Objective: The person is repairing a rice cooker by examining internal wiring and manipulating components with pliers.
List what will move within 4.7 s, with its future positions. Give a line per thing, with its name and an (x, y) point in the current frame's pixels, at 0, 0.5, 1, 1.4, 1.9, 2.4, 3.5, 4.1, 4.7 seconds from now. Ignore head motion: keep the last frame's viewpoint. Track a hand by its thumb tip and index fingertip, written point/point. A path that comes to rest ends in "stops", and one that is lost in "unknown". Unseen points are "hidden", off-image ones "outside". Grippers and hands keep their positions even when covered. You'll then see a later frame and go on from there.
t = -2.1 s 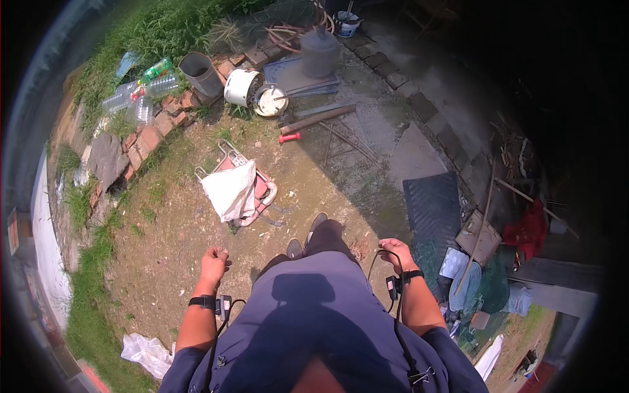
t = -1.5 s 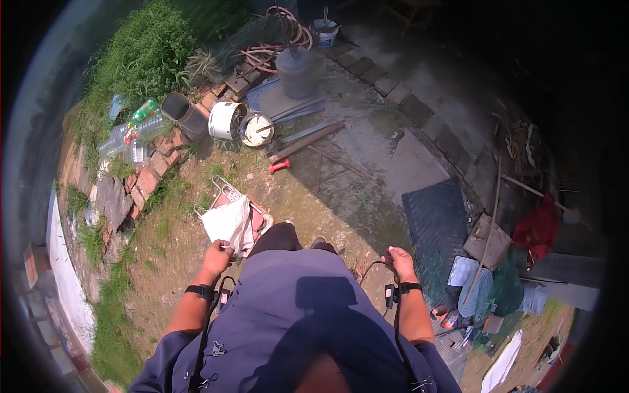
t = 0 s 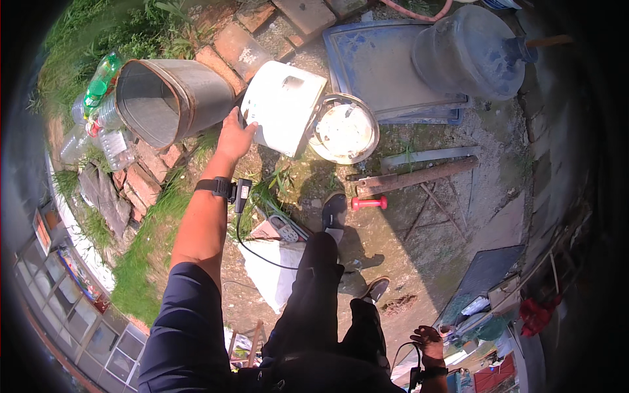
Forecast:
white rice cooker: (283, 108) (304, 118) (290, 158) (378, 255) (530, 367) (539, 353) hidden hidden hidden
left hand: (254, 125)/(234, 109) (285, 139)/(285, 136) (250, 167)/(251, 161) (269, 281)/(274, 249) (526, 385)/(533, 373) (556, 339)/(555, 334) unknown
right hand: (423, 330)/(421, 328) (421, 329)/(418, 327) (433, 345)/(429, 341) (455, 340)/(451, 334) (514, 377)/(521, 359) (534, 358)/(532, 355) unknown

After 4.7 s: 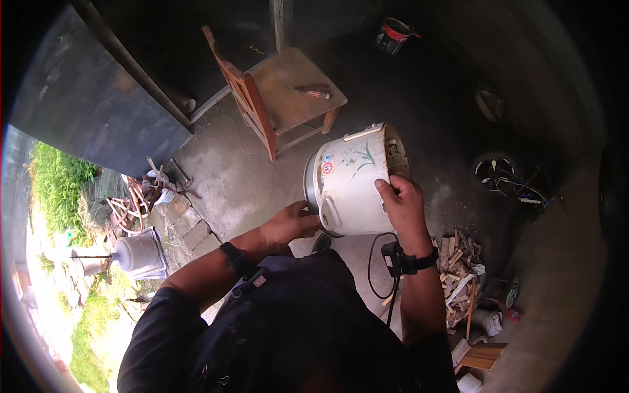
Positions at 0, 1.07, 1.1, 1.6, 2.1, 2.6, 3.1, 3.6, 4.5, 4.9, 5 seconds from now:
white rice cooker: (354, 182) (279, 43) (279, 44) (269, 67) stops
dark metal pliers: (313, 87) (313, 87) (313, 87) (313, 87) (313, 87) (313, 87) (317, 90) (320, 82) (308, 65) (290, 70) (288, 74)
left hand: (323, 214)/(322, 209) (282, 92)/(289, 90) (285, 90)/(288, 91) (292, 111)/(285, 114) (286, 105)/(287, 120) (291, 131)/(289, 144) (298, 126)/(296, 137) (301, 123)/(300, 133) (324, 84)/(330, 99) (315, 93)/(314, 98) (315, 97)/(311, 103)
right hand: (379, 182)/(384, 189) (277, 67)/(281, 66) (276, 68)/(279, 67) (268, 91)/(272, 91) (300, 78)/(294, 73) (330, 110)/(325, 94) (330, 112)/(329, 102) (334, 99)/(336, 97) (333, 90)/(330, 95) (322, 85)/(317, 83) (318, 74)/(313, 70)

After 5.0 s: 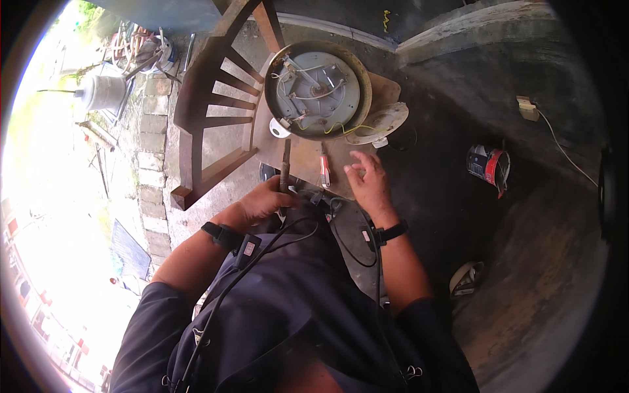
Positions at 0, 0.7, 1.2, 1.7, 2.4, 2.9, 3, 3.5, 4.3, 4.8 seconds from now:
dark metal pliers: (285, 170) (270, 174) (290, 164) (290, 158) (287, 159) (283, 158) (283, 156) (282, 145) (280, 136) (295, 105)
round white cooker base cover: (379, 124) (369, 125) (357, 141) (360, 141) (360, 146) (367, 137) (370, 136) (370, 138) (364, 132) (364, 132)
left hand: (297, 202)/(299, 187) (282, 208)/(284, 191) (294, 201)/(298, 188) (293, 198)/(299, 186) (288, 197)/(296, 181) (284, 197)/(293, 178) (284, 196)/(292, 177) (291, 191)/(298, 175) (292, 177)/(297, 165) (309, 147)/(315, 135)
right hand: (344, 171)/(349, 156) (372, 134)/(372, 134) (367, 139)/(368, 135) (367, 144)/(368, 140) (381, 151)/(377, 153) (383, 147)/(379, 148) (385, 147)/(382, 147) (397, 140)/(409, 136) (321, 99)/(319, 95) (325, 85)/(324, 78)

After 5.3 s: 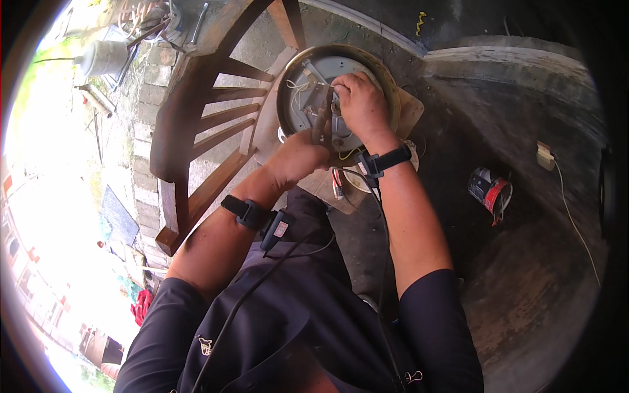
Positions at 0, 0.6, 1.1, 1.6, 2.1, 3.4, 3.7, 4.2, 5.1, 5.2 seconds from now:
dark metal pliers: (323, 118) (320, 103) (318, 100) (317, 101) (318, 102) (320, 100) (321, 103) (307, 133) (322, 131) (321, 130)
left hand: (327, 157)/(333, 153) (327, 137)/(335, 134) (327, 120)/(329, 130) (328, 125)/(329, 134) (328, 140)/(334, 136) (323, 121)/(313, 133) (334, 127)/(336, 135) (316, 169)/(323, 155) (327, 164)/(338, 158) (327, 162)/(336, 159)
right hand: (340, 86)/(338, 84) (339, 90)/(337, 88) (340, 88)/(338, 85) (337, 87)/(336, 83) (336, 89)/(335, 86) (352, 80)/(353, 79) (353, 89)/(353, 82) (340, 125)/(339, 115) (335, 117)/(338, 116) (334, 117)/(337, 115)

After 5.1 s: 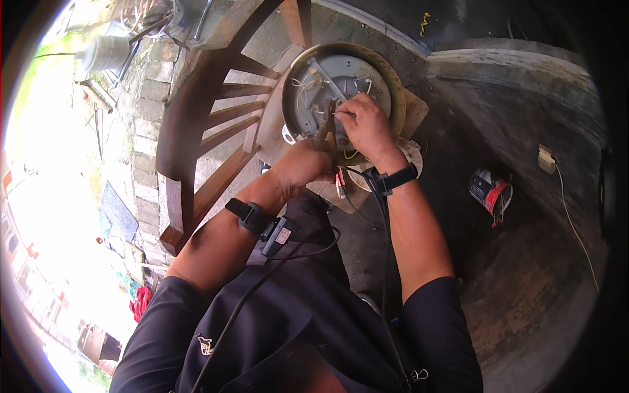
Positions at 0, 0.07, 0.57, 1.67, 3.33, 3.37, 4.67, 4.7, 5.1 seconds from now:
dark metal pliers: (326, 130) (325, 129) (324, 126) (308, 153) (272, 188) stops
left hand: (331, 163)/(342, 157) (331, 161)/(340, 158) (333, 142)/(333, 160) (311, 173)/(308, 180) (270, 208)/(264, 213) stops
right hand: (339, 116)/(342, 114) (339, 115)/(342, 114) (338, 115)/(342, 113) (414, 89)/(414, 90) (343, 114)/(343, 100) (342, 109)/(344, 95) (335, 96)/(338, 89) (335, 96)/(339, 90) (338, 101)/(345, 95)

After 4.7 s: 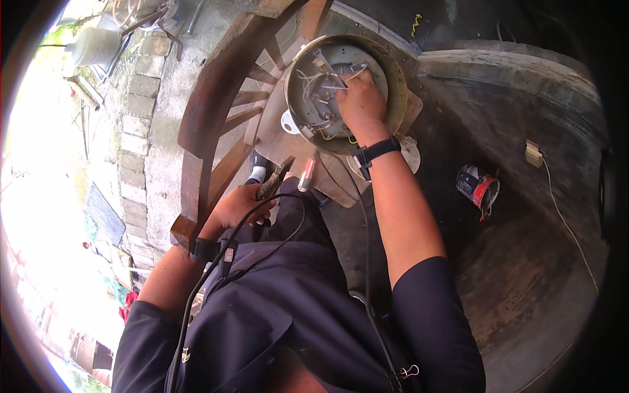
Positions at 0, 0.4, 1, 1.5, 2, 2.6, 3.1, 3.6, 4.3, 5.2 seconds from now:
dark metal pliers: (275, 180) (275, 181) (279, 178) (294, 164) (304, 151) (298, 147) (295, 147) (293, 144) (293, 146) (291, 149)
left hand: (275, 202)/(266, 209) (276, 203)/(267, 209) (280, 199)/(272, 205) (298, 199)/(295, 192) (312, 188)/(310, 179) (310, 183)/(308, 172) (306, 182)/(303, 174) (307, 177)/(300, 176) (307, 181)/(300, 178) (303, 184)/(300, 180)
right hand: (340, 90)/(344, 84) (342, 95)/(349, 89) (348, 95)/(351, 88) (352, 101)/(352, 92) (345, 96)/(351, 92) (344, 96)/(351, 94) (345, 95)/(352, 94) (348, 96)/(351, 95) (350, 94)/(355, 93) (351, 100)/(355, 95)

